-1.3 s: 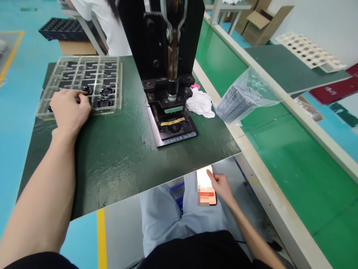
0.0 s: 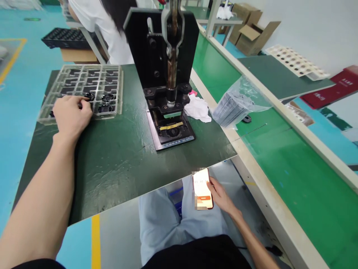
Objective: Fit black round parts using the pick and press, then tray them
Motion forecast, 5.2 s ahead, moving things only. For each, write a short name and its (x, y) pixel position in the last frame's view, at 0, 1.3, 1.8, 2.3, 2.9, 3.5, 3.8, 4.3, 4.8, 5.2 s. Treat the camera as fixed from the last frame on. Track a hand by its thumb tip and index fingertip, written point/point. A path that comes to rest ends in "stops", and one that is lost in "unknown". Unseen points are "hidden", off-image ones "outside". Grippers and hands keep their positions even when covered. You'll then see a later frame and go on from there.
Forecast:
black round plastic part: (247, 120) (247, 120) (263, 136) (199, 155) (191, 155) (189, 158) (188, 158) (188, 160) stops
thin metal pick: (256, 129) hidden hidden hidden hidden (252, 133) (262, 131) (178, 117) (192, 133) (198, 144)
left hand: (85, 102)/(86, 99) (85, 100)/(85, 98) (127, 136)/(132, 135) (198, 160)/(202, 145) (195, 161)/(196, 149) (196, 165)/(195, 151) (196, 167)/(194, 152) (195, 172)/(191, 158) (195, 173)/(188, 157) (195, 173)/(185, 155)
right hand: (206, 182)/(202, 182) (262, 191)/(252, 187) (265, 136)/(261, 135) (206, 151)/(206, 149) (246, 149)/(244, 152) (244, 135)/(241, 141) (247, 133)/(244, 138) (172, 122)/(178, 127) (190, 133)/(199, 140) (193, 147)/(197, 152)

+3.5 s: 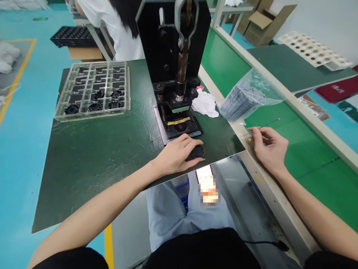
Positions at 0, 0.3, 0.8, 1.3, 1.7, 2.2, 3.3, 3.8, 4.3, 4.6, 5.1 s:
thin metal pick: (263, 126) (276, 123) (193, 110) (210, 124) (212, 138) (207, 140) (213, 149) (224, 136) (212, 142) (209, 143) (211, 140)
left hand: (203, 159)/(203, 145) (204, 160)/(201, 146) (202, 166)/(198, 152) (203, 167)/(195, 151) (202, 167)/(193, 149) (202, 164)/(192, 150) (201, 162)/(193, 150) stops
right hand: (254, 129)/(250, 135) (258, 126)/(254, 132) (180, 116)/(186, 121) (200, 126)/(208, 134) (201, 141)/(205, 146) (198, 145)/(201, 151) (204, 151)/(204, 156) (225, 138)/(216, 132) (216, 142)/(206, 136) (210, 144)/(200, 141) (207, 145)/(208, 139)

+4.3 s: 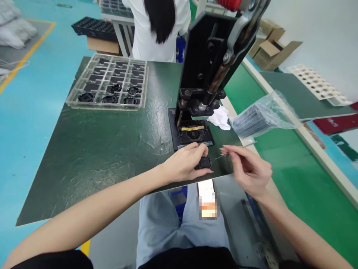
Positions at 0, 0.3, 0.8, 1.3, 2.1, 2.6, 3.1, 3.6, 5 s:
black round plastic part: (204, 162) (204, 162) (204, 163) (204, 163) (204, 162) (204, 163) (203, 163) (204, 161) (194, 133)
thin metal pick: (226, 155) (223, 155) (224, 152) (224, 153) (225, 153) (223, 154) (249, 143) (243, 149) (301, 130)
left hand: (211, 173)/(206, 158) (211, 173)/(206, 159) (211, 173)/(205, 159) (211, 172)/(204, 158) (211, 171)/(204, 158) (210, 171)/(204, 158) (212, 171)/(203, 158) (208, 172)/(213, 154) (195, 144)/(181, 129)
right hand: (232, 155)/(225, 148) (225, 157)/(216, 152) (222, 156)/(226, 151) (214, 158)/(217, 162) (217, 156)/(219, 161) (214, 158)/(216, 163) (230, 147)/(229, 154) (233, 144)/(223, 144) (288, 116)/(275, 95)

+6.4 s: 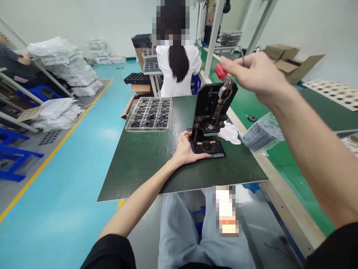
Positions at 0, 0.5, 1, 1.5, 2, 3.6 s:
black round plastic part: (208, 147) (208, 147) (208, 147) (208, 147) (208, 147) (135, 115)
black round plastic part: (252, 118) (252, 118) (340, 163) (320, 158) (297, 152) (231, 165)
left hand: (208, 156)/(191, 134) (206, 154)/(190, 134) (207, 150)/(190, 131) (207, 149)/(190, 130) (207, 150)/(192, 137) (138, 109)/(133, 112)
right hand: (229, 60)/(233, 81) (200, 144)/(213, 142) (322, 164)/(337, 167) unknown

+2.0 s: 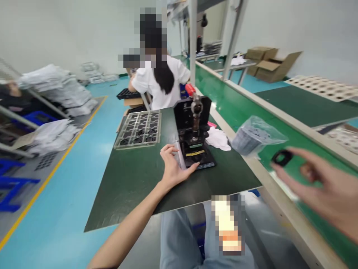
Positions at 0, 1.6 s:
black round plastic part: (197, 158) (124, 134)
black round plastic part: (282, 158) (220, 178)
left hand: (196, 164)/(178, 153) (127, 128)/(121, 131)
right hand: (275, 164)/(289, 144) (225, 183)/(221, 173)

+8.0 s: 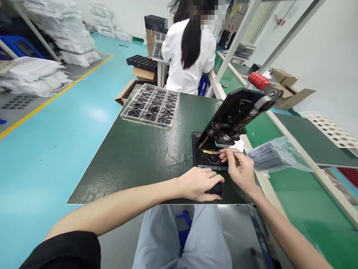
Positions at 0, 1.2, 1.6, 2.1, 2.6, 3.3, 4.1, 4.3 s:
thin metal pick: (231, 152) (239, 181) (239, 180) (231, 182) (242, 179) (233, 183) (235, 182) (235, 179)
right hand: (227, 151)/(221, 155) (224, 180)/(222, 183) (225, 179)/(223, 183) (223, 179)/(222, 184) (227, 176)/(226, 182) (242, 183)/(237, 173) (237, 184)/(231, 180) (230, 183)/(230, 182)

